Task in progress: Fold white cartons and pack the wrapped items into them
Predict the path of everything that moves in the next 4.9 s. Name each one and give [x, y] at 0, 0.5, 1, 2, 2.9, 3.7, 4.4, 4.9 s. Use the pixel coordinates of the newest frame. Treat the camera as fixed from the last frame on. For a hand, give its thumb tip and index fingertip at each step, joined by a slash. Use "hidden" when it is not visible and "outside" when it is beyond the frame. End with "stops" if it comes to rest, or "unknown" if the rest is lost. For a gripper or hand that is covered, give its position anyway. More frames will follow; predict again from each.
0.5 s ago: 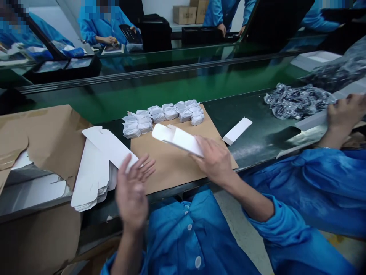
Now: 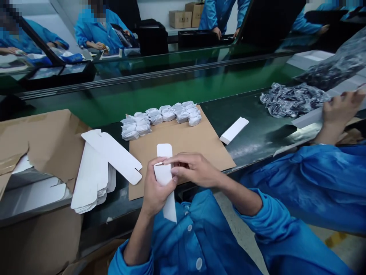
white carton: [166, 186] [167, 184] [170, 191] [172, 186] [173, 176] [159, 177] [205, 142] [235, 130]
white carton: [113, 155] [113, 155] [113, 155] [113, 155] [113, 155] [113, 155] [113, 155] [137, 144]
small wrapped item: hidden hidden hidden [195, 138] [198, 165] [186, 162] hidden hidden
left hand: [174, 174]/[162, 159] [176, 175]/[158, 159] [177, 179]/[163, 156] [161, 175]/[179, 165] [170, 181]/[174, 165] [173, 176]/[186, 166] [154, 164]/[144, 149] [147, 170]/[133, 159]
right hand: [174, 164]/[166, 157] [164, 165]/[166, 161] [174, 174]/[163, 171] [202, 139]/[202, 135] [204, 169]/[194, 158] [190, 164]/[182, 153] [217, 133]/[212, 123] [144, 155]/[151, 133]

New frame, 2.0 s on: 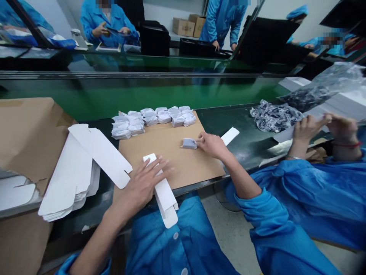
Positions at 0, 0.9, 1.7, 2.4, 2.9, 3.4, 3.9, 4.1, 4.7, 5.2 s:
white carton: [162, 191] [164, 181] [149, 181] [199, 148] [227, 140] stops
white carton: [103, 154] [103, 154] [103, 154] [103, 154] [131, 145] [153, 188] [166, 182] [170, 173] [160, 195] [163, 195]
small wrapped item: [189, 144] [192, 171] [178, 167] hidden hidden hidden hidden hidden hidden hidden
left hand: [151, 179]/[172, 170] [161, 186]/[167, 170] [164, 181]/[178, 171] [145, 167]/[136, 150] [137, 173]/[124, 161] [131, 191]/[134, 178] [142, 182]/[146, 178] [136, 173]/[135, 161] [167, 177]/[158, 164] [170, 181]/[148, 162]
right hand: [196, 145]/[196, 141] [197, 176]/[188, 164] [182, 169]/[175, 158] [211, 141]/[208, 131] [136, 157]/[146, 134] [171, 186]/[154, 166] [172, 188]/[162, 171] [177, 170]/[172, 157] [168, 170]/[162, 161] [160, 172]/[161, 167]

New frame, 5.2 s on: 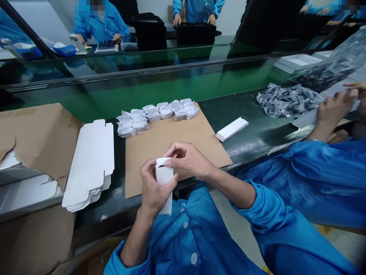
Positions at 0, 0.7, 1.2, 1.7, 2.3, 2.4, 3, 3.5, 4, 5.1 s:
white carton: [165, 184] [168, 189] [165, 167] [162, 172] [157, 171] [156, 170] [154, 178] [160, 176] [164, 176] [230, 115]
white carton: [90, 162] [90, 162] [90, 162] [90, 162] [90, 162] [90, 162] [90, 162] [90, 162] [90, 162] [174, 153]
small wrapped item: [192, 113] [192, 113] [192, 112] [192, 134] [184, 136] [183, 136] [181, 167] [181, 157] hidden hidden
left hand: [175, 173]/[152, 156] [172, 171]/[162, 154] [145, 149]/[138, 141] [164, 177]/[170, 165] [157, 177]/[155, 163] [156, 177]/[153, 163] [157, 182]/[155, 168] [170, 177]/[164, 160] [129, 172]/[121, 159] [182, 196]/[168, 174]
right hand: [163, 165]/[164, 160] [167, 171]/[159, 167] [189, 117]/[193, 111] [192, 134]/[193, 127] [189, 140]/[185, 132] [189, 140]/[186, 133] [188, 172]/[178, 163] [183, 166]/[178, 148] [177, 181]/[165, 170] [174, 155]/[173, 152]

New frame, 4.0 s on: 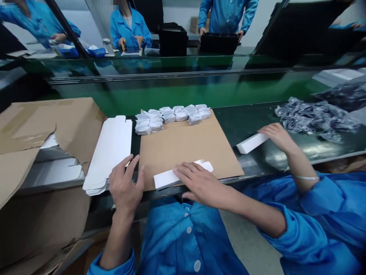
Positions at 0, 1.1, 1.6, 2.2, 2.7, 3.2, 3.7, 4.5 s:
white carton: [180, 175] [253, 125] stops
white carton: [110, 151] [188, 155] [191, 170] [195, 167] [173, 181] [171, 185] [171, 185] [168, 177]
left hand: [144, 166]/[139, 153] [192, 198]/[182, 174] [164, 172]/[167, 175] [164, 163]/[165, 159] [184, 165]/[168, 148] [181, 177]/[173, 161] [180, 177]/[162, 157] [153, 156]/[151, 152]
right hand: [188, 183]/[177, 170] [190, 157]/[188, 154] [189, 177]/[181, 161] [203, 165]/[185, 158] [182, 170]/[177, 150] [183, 158]/[177, 156] [172, 165]/[170, 162] [165, 136]/[162, 132]

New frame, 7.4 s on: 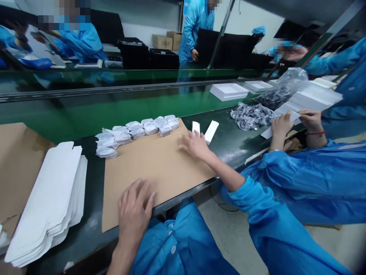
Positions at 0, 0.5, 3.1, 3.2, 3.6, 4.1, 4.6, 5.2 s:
white carton: [196, 131] [217, 133] stops
white carton: [47, 199] [46, 185] [128, 188] [145, 210] [136, 212] [128, 221] [124, 218] [129, 215]
left hand: [150, 192]/[150, 179] [68, 209]/[54, 197] unknown
right hand: [185, 138]/[185, 131] [196, 141]/[196, 135] [126, 197]/[128, 172] [127, 199]/[131, 179] [147, 156]/[147, 165] [133, 184]/[135, 179] [135, 184]/[133, 184] [139, 178]/[138, 177]

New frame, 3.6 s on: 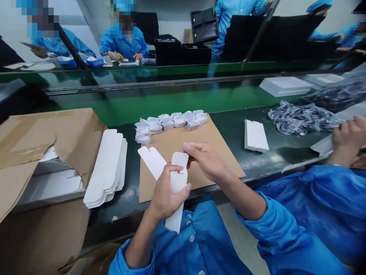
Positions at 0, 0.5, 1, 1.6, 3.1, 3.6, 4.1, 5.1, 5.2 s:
white carton: [177, 191] [172, 196] [168, 194] [171, 193] [152, 186] [179, 165] [185, 166] [182, 170] [179, 171]
small wrapped item: [143, 138] [143, 138] [143, 138] [143, 138] [142, 139] [197, 150] [224, 150] [205, 162] [205, 164]
left hand: [184, 182]/[178, 169] [182, 182]/[172, 167] [178, 181]/[157, 155] [182, 184]/[164, 167] [129, 163]/[126, 161] [162, 159]/[155, 145] [180, 170]/[185, 158] [176, 178]/[179, 165] [175, 180]/[178, 168]
right hand: [185, 146]/[182, 154] [172, 168]/[171, 165] [171, 169]/[169, 169] [175, 164]/[173, 164] [146, 140]/[148, 138] [209, 152]/[201, 144] [220, 156]/[220, 143] [213, 171]/[201, 153] [214, 168]/[207, 148]

